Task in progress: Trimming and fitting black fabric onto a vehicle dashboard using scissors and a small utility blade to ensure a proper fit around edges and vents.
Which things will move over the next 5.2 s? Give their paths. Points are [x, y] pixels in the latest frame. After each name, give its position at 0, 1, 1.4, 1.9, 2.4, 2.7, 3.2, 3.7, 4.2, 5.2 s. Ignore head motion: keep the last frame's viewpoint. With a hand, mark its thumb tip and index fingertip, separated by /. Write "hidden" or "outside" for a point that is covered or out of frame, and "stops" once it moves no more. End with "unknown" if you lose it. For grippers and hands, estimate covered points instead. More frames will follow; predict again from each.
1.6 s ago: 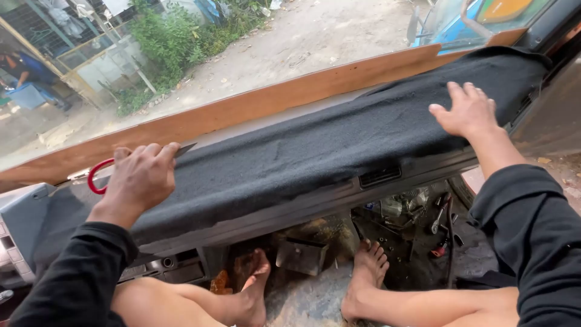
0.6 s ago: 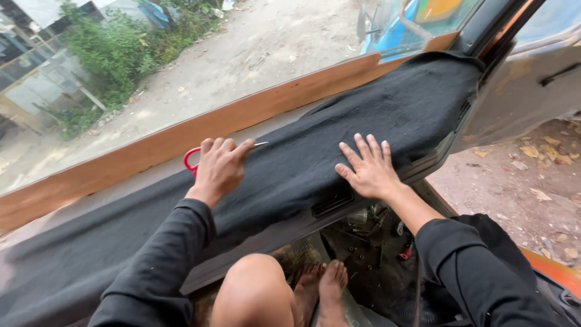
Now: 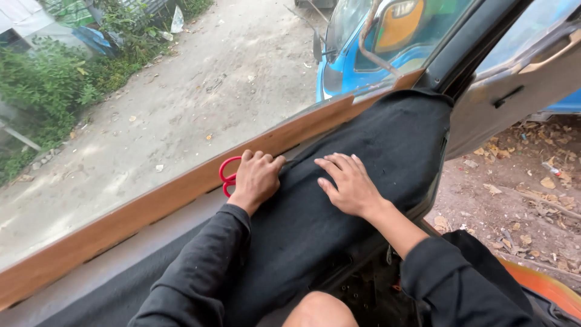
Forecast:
red-handled scissors: [245, 173] [256, 156] [238, 165] [239, 165] [272, 158] [274, 147] [264, 153] [271, 152] [265, 149] [267, 150]
black fabric sheet: [281, 241] [290, 235] [287, 233] [290, 226] [307, 220] stops
left hand: [275, 169]/[279, 165] [286, 168]/[285, 170] [272, 168]/[271, 170] [268, 172]/[271, 171] [300, 155]/[306, 153] [304, 153]/[307, 155] [296, 145]/[297, 144] [303, 157]/[306, 157] [296, 151]/[300, 154] [297, 153]/[301, 158]
right hand: [319, 181]/[318, 161] [304, 161]/[306, 157] [305, 159]/[306, 158] [328, 146]/[327, 139] [334, 145]/[333, 140] [332, 146]/[329, 137] [330, 144]/[331, 141] [324, 131]/[330, 140] [324, 135]/[334, 142] [330, 135]/[334, 138]

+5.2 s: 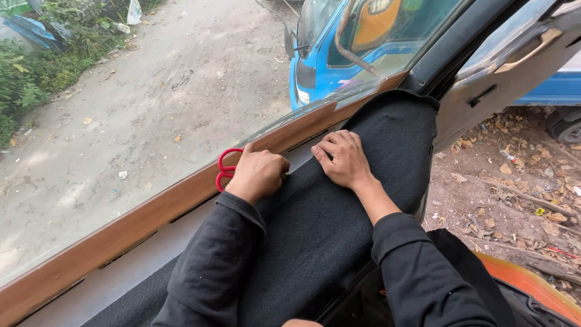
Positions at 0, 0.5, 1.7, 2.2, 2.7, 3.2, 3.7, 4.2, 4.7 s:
red-handled scissors: [242, 171] [233, 177] [213, 163] [207, 162] [185, 170] [156, 179] [132, 193] [177, 214] [200, 188]
black fabric sheet: [295, 245] [299, 242] [254, 278] [248, 275] [250, 266] [260, 274] [211, 294] [248, 286] [272, 258]
left hand: [278, 173]/[282, 177] [272, 179]/[276, 182] [252, 152]/[267, 144] [243, 141]/[257, 129] [217, 144]/[235, 128] [193, 144]/[203, 139] [168, 152]/[177, 142] [223, 150]/[218, 170] [235, 156]/[248, 151]
right hand: [314, 149]/[318, 152] [311, 150]/[316, 152] [291, 251]/[270, 228] [311, 191]/[305, 163] [370, 131]/[374, 114] [218, 266]/[206, 233] [346, 147]/[376, 112] [436, 200]/[463, 192] [414, 192]/[416, 201]

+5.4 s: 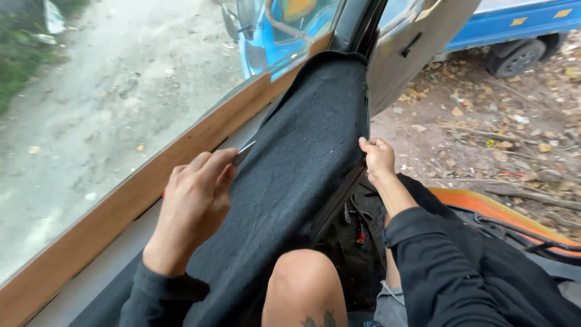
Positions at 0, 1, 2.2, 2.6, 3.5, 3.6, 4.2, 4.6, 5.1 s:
red-handled scissors: [209, 174] [241, 134] [235, 119] [250, 106] [224, 127] [225, 125] [216, 134] [216, 117] [268, 97]
black fabric sheet: [259, 218] [290, 201] [290, 184] [298, 179] [292, 188] [295, 186] [292, 185] [289, 176] [308, 171]
left hand: [231, 172]/[237, 160] [270, 121]/[270, 117] [267, 116]/[267, 103] [280, 114]/[282, 111] [258, 129]/[262, 133] [259, 127]/[263, 131] [249, 130]/[252, 134] [246, 109]/[248, 117] [294, 86]/[299, 87]
right hand: [362, 139]/[364, 146] [361, 120]/[369, 104] [293, 96]/[293, 96] [293, 97]/[293, 92] [297, 95]/[295, 94] [297, 93]/[294, 93] [309, 86]/[304, 79] [319, 73]/[315, 70] [320, 69]/[320, 72]

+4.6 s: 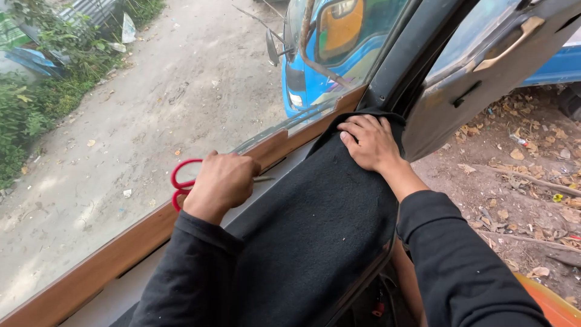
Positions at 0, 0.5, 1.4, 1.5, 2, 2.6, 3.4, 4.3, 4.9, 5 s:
red-handled scissors: [209, 183] [278, 154] [286, 149] [290, 142] [289, 140] [281, 147] [268, 159] [245, 217] stops
black fabric sheet: [290, 250] [316, 242] [318, 239] [321, 239] [317, 237] [317, 239] [318, 238] [312, 246] [318, 246] [317, 247]
left hand: [245, 176]/[248, 183] [310, 145]/[317, 145] [321, 141]/[323, 144] [325, 141]/[327, 147] [323, 136]/[326, 140] [314, 148]/[315, 152] [305, 151]/[306, 159] [273, 198]/[274, 185] stops
right hand: [341, 133]/[338, 126] [344, 126]/[345, 126] [342, 125]/[345, 128] [343, 125]/[346, 126] [343, 126]/[344, 127] [339, 127]/[342, 129] [344, 126]/[345, 124] [364, 125]/[363, 114] [365, 118]/[368, 111] [364, 118]/[368, 112]

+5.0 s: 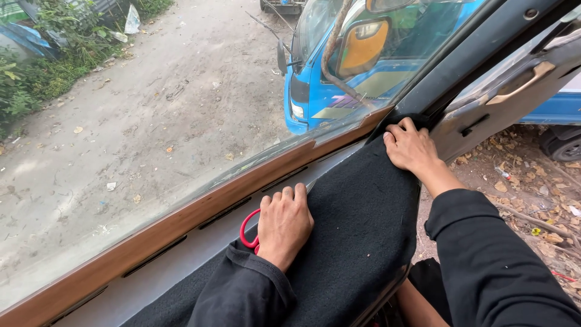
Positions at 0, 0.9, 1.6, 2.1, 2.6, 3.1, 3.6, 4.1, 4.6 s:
red-handled scissors: [270, 220] [301, 235] [314, 225] [314, 225] [314, 225] [314, 225] [314, 225] [314, 225] [312, 239]
black fabric sheet: [327, 259] [323, 265] [354, 239] [355, 236] [362, 234] [354, 241] [361, 240] [332, 257] [309, 259]
left hand: [299, 201]/[300, 195] [338, 230]/[328, 228] [390, 130]/[379, 132] [394, 132]/[391, 130] [396, 126]/[383, 125] [392, 131]/[379, 137] [392, 134]/[392, 133] [384, 160]/[379, 146] [275, 251]/[255, 238]
right hand: [386, 135]/[388, 130] [397, 133]/[401, 137] [415, 132]/[420, 124] [401, 134]/[400, 138] [408, 133]/[407, 142] [408, 141]/[409, 139] [407, 136]/[402, 129] [405, 134]/[397, 137] [409, 134]/[399, 139]

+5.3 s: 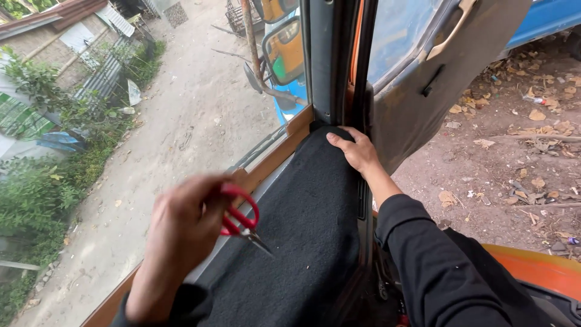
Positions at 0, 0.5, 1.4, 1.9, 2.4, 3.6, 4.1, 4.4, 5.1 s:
red-handled scissors: [241, 221] [325, 109] [324, 108] [318, 92] [305, 110] [251, 207] [252, 204] [263, 163] [264, 150]
black fabric sheet: [286, 263] [310, 252] [318, 254] [303, 265] [308, 262] [308, 266] [299, 266] [307, 266] [308, 265]
left hand: [231, 195]/[236, 181] [313, 99]/[324, 90] [320, 97]/[324, 99] [330, 75]/[326, 72] [294, 103]/[311, 89] [284, 216]/[274, 199] [283, 192]/[275, 184] [295, 152]/[294, 149] [298, 146]/[301, 144]
right hand: [330, 135]/[338, 128] [328, 132]/[337, 125] [327, 131]/[335, 125] [331, 136]/[332, 131] [332, 132]/[330, 132] [325, 131]/[322, 124] [316, 129]/[317, 123] [320, 127]/[319, 127] [320, 127]/[320, 126]

